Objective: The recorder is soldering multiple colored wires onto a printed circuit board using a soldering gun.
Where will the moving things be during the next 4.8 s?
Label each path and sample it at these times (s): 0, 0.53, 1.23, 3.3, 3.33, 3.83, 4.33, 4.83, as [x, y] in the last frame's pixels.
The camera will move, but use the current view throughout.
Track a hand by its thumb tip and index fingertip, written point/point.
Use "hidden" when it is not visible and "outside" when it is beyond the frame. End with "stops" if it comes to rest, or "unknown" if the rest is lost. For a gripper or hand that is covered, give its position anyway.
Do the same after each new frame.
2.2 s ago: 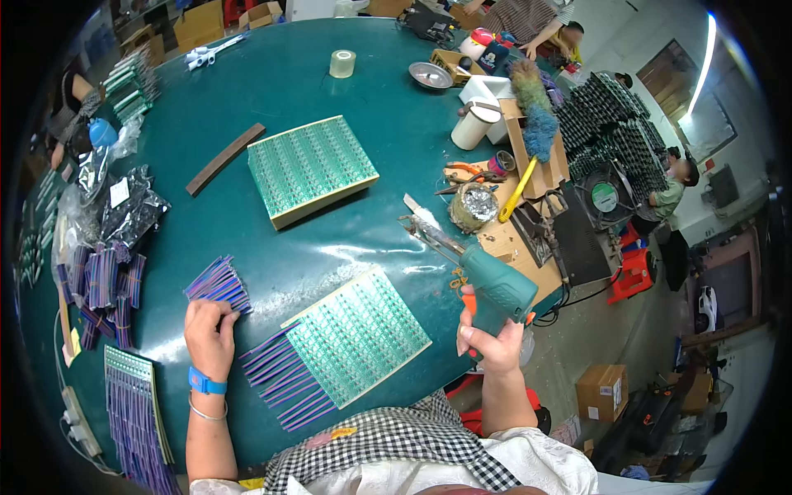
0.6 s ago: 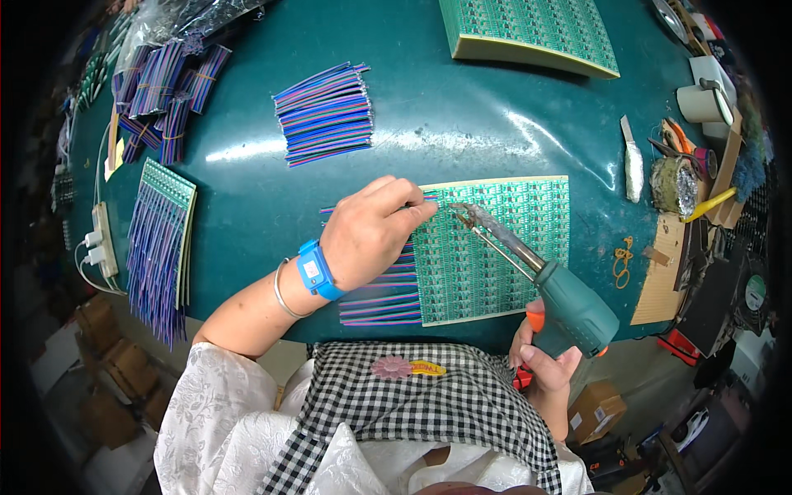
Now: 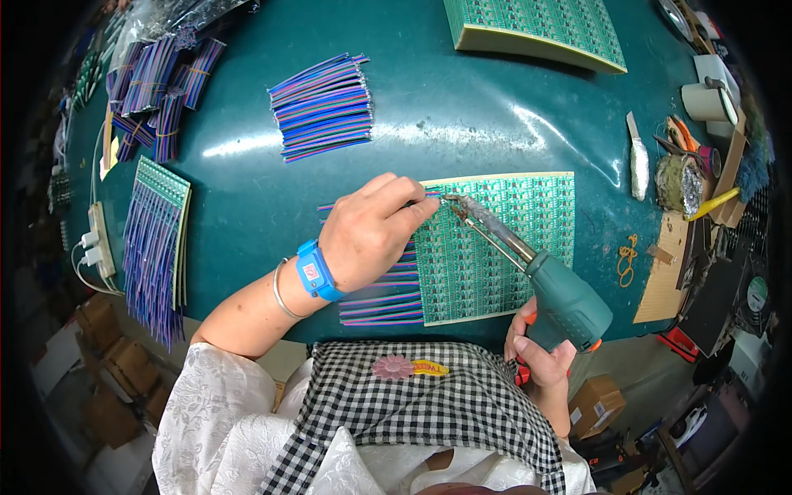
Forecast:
teal soldering gun: [553, 282] [549, 298] [548, 295] [559, 297] [560, 297] [565, 298] [591, 298] [595, 300]
left hand: [405, 218]/[431, 203] [404, 221]/[431, 203] [405, 222]/[431, 204] [407, 224]/[431, 204] [407, 224]/[431, 204] [409, 227]/[432, 205] [400, 219]/[409, 207] [344, 134]/[342, 122]
right hand: [513, 342]/[525, 302] [506, 347]/[512, 334] [509, 344]/[516, 321] [517, 351]/[528, 317] [516, 352]/[527, 319] [519, 350]/[531, 311] [536, 349]/[555, 296] [540, 350]/[560, 298]

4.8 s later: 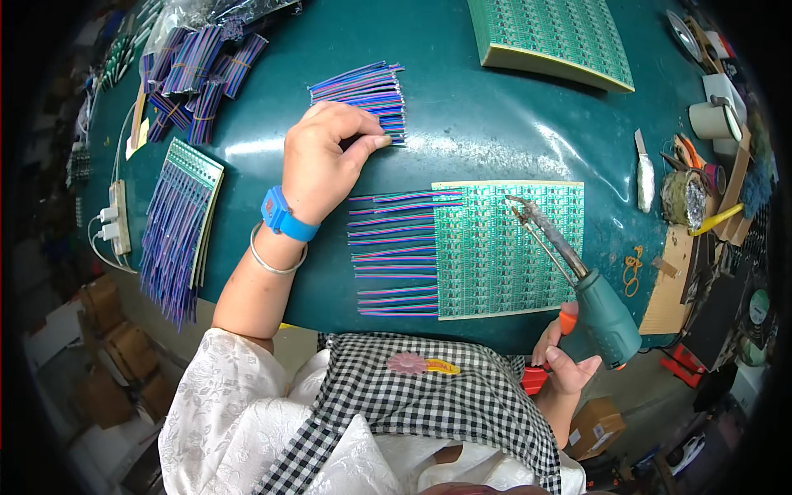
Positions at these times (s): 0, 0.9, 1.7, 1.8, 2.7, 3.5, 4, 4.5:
teal soldering gun: [600, 303] [565, 306] [568, 305] [566, 304] [562, 305] [569, 307] [592, 304] [598, 309]
multicolored ribbon wire: [391, 142] [454, 210] stops
left hand: [378, 134]/[377, 122] [424, 225]/[454, 213] [429, 228]/[454, 214] [428, 226]/[454, 214] [427, 231]/[453, 215] [426, 233]/[453, 215] [433, 232]/[450, 220] [375, 144]/[370, 138]
right hand: [547, 349]/[568, 301] [522, 357]/[533, 313] [525, 356]/[535, 314] [523, 355]/[534, 319] [522, 355]/[534, 317] [524, 354]/[537, 318] [541, 353]/[557, 301] [546, 357]/[564, 304]

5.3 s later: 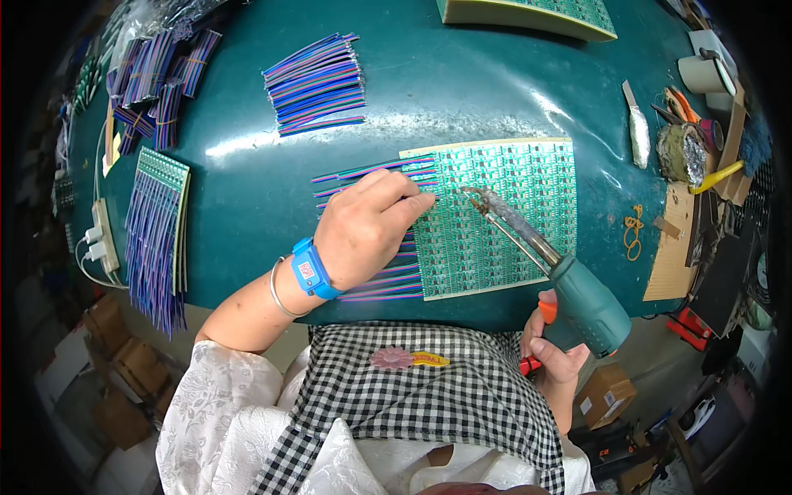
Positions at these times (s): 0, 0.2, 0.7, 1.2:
teal soldering gun: [579, 286] [578, 286] [579, 283] [560, 277]
right hand: [531, 345]/[541, 286] [530, 345]/[540, 285] [531, 343]/[541, 285] [518, 335]/[524, 294]

